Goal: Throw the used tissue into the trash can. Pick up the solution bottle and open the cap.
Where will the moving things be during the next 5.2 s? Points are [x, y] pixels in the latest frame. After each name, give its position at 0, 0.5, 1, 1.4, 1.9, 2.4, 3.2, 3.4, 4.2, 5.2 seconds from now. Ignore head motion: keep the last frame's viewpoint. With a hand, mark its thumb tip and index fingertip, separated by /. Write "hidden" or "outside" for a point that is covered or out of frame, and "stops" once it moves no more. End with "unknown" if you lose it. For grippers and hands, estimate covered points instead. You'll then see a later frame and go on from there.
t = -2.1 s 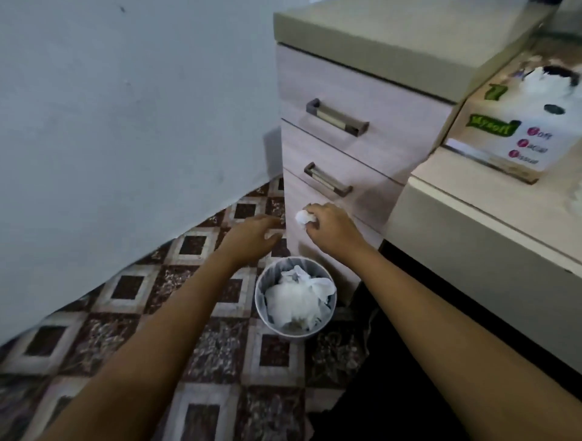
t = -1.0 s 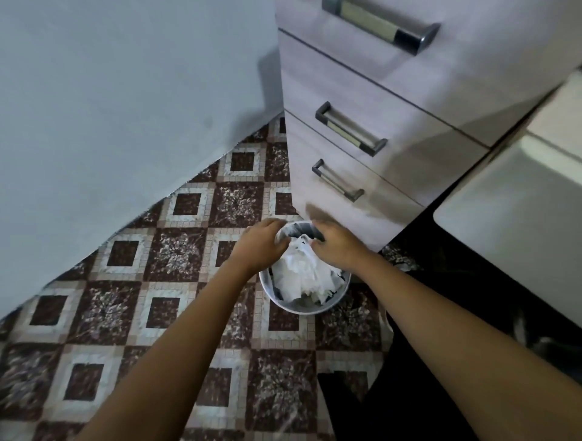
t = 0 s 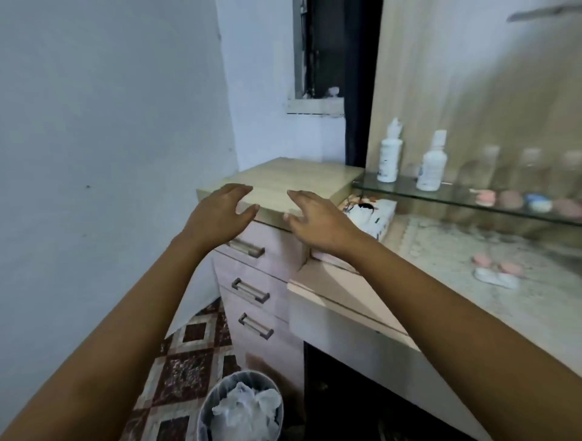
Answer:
small white solution bottle: [433, 168] [433, 168] [433, 168] [433, 168] [433, 168] [435, 163] [456, 239] stops
white bottle cap: [439, 138] [439, 138] [439, 138] [439, 138] [439, 138] [439, 135] [465, 210] [462, 211] [467, 207] [470, 205]
left hand: [257, 203]/[251, 184] [438, 185]/[430, 164] [491, 247]/[492, 231] [467, 268]/[466, 257] [458, 165]/[439, 142] [449, 168]/[427, 161] [472, 245]/[453, 228] [472, 248]/[454, 230] stops
right hand: [286, 211]/[287, 185] [468, 194]/[472, 168] [555, 259]/[559, 235] [543, 293]/[545, 284] [544, 291]/[540, 283] [541, 290]/[541, 280] [545, 291]/[539, 286] [553, 286]/[543, 297] [457, 212]/[458, 202] [449, 208]/[462, 183]

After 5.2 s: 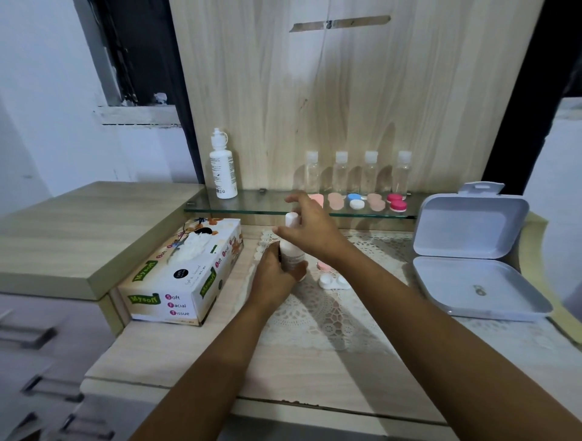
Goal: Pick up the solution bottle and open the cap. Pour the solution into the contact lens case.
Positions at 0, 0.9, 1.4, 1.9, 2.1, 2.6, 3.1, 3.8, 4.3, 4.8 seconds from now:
small white solution bottle: [292, 252] [293, 251] [293, 250] [292, 251] [293, 252] [296, 252] [295, 261] [308, 263] stops
white bottle cap: [292, 220] [295, 206] [312, 243] [311, 252] [311, 252] [311, 252] [311, 252] hidden hidden hidden
left hand: [306, 262]/[294, 246] [306, 261]/[294, 245] [305, 263]/[293, 243] [305, 262]/[292, 242] [306, 261]/[291, 241] [309, 260]/[296, 239] [291, 272]/[294, 238] [288, 264]/[307, 241] [277, 269]/[302, 251] [279, 271]/[302, 250]
right hand: [274, 226]/[283, 197] [292, 214]/[293, 199] [310, 248]/[312, 238] [315, 251]/[319, 235] [332, 255]/[334, 242] [341, 282]/[344, 270] stops

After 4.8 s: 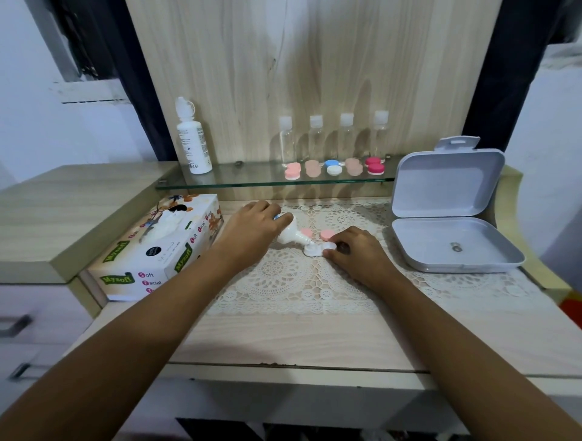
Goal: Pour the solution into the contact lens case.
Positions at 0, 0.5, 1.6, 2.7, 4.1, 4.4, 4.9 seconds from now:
small white solution bottle: [287, 232] [288, 229] [306, 230] [281, 213] [271, 213] stops
pink lens case lid: [306, 233] [306, 233] [306, 233] [306, 233] hidden hidden [310, 245]
left hand: [259, 243]/[281, 221] [259, 238]/[279, 216] [280, 237]/[301, 217] [294, 223]/[278, 200] [308, 228]/[301, 229] [308, 233]/[303, 231] [314, 249]/[318, 241]

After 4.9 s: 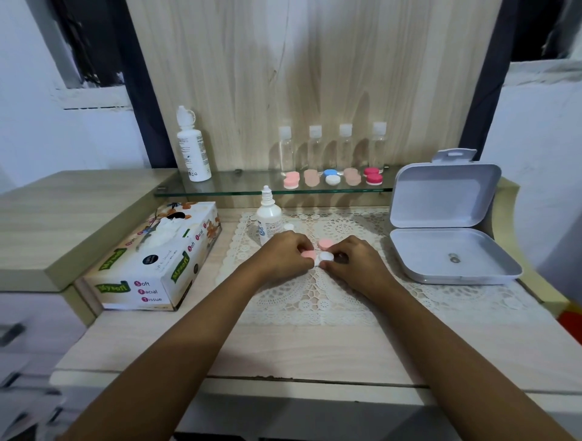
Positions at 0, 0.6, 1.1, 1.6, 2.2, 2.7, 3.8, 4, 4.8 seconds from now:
pink lens case lid: [326, 243] [326, 243] [326, 243] [326, 243] [326, 243] [326, 243] [327, 244] [325, 253] [326, 257]
left hand: [312, 259]/[316, 251] [313, 258]/[313, 248] [310, 256]/[304, 251] [316, 262]/[312, 250] [316, 262]/[304, 253] [310, 260]/[309, 250] stops
right hand: [318, 261]/[324, 251] [319, 260]/[324, 247] [319, 260]/[323, 248] [319, 260]/[323, 249] [319, 261]/[324, 249] [319, 261]/[321, 252] [327, 242]/[325, 235] [324, 247]/[321, 237] [322, 260]/[329, 244]

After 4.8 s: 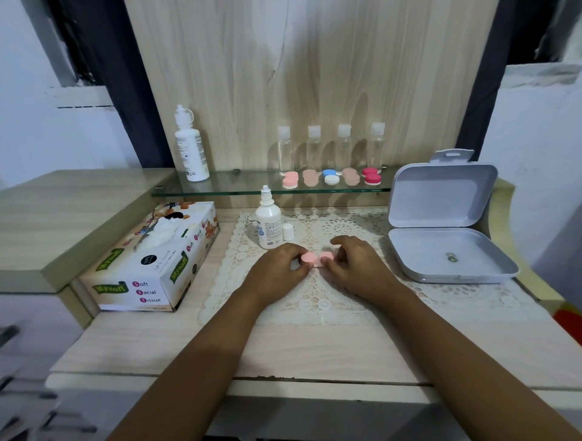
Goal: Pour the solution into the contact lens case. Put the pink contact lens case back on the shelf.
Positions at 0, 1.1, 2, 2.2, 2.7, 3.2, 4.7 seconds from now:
white contact lens case base: [317, 262] [317, 261] [305, 228] [282, 166] [269, 177] [273, 180] hidden
pink lens case lid: [308, 257] [308, 258] [302, 229] [279, 167] [274, 175] [271, 182] hidden
pink lens case lid: [326, 256] [325, 257] [307, 217] [282, 156] [270, 172] [273, 174] hidden
left hand: [311, 260]/[310, 251] [311, 260]/[309, 252] [307, 231]/[300, 217] [285, 168]/[276, 159] [271, 179]/[263, 176] [273, 182]/[264, 184] [297, 173]/[284, 172]
right hand: [321, 260]/[329, 244] [319, 257]/[328, 249] [322, 261]/[331, 268] [322, 261]/[328, 265] stops

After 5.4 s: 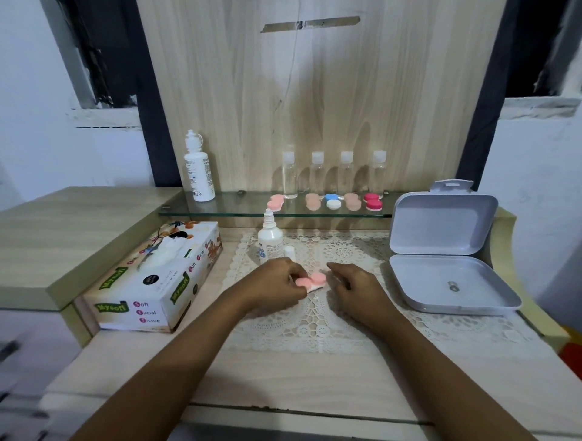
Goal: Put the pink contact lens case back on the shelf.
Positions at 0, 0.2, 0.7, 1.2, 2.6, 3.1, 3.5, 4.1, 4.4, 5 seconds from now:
pink lens case lid: [304, 283] [305, 284] [306, 283] [307, 284] [309, 275] stops
left hand: [305, 285]/[310, 278] [306, 291]/[315, 281] [312, 289]/[312, 276] [302, 289]/[310, 274] [304, 268]/[308, 268] [311, 280]/[306, 264] [310, 289]/[309, 282] stops
right hand: [330, 274]/[324, 264] [324, 284]/[320, 263] [317, 283]/[317, 273] [318, 282]/[317, 273] [319, 284]/[317, 274] [318, 286]/[318, 276] [318, 288]/[316, 276] [320, 291]/[312, 281] [314, 288]/[318, 266] [313, 290]/[318, 266]

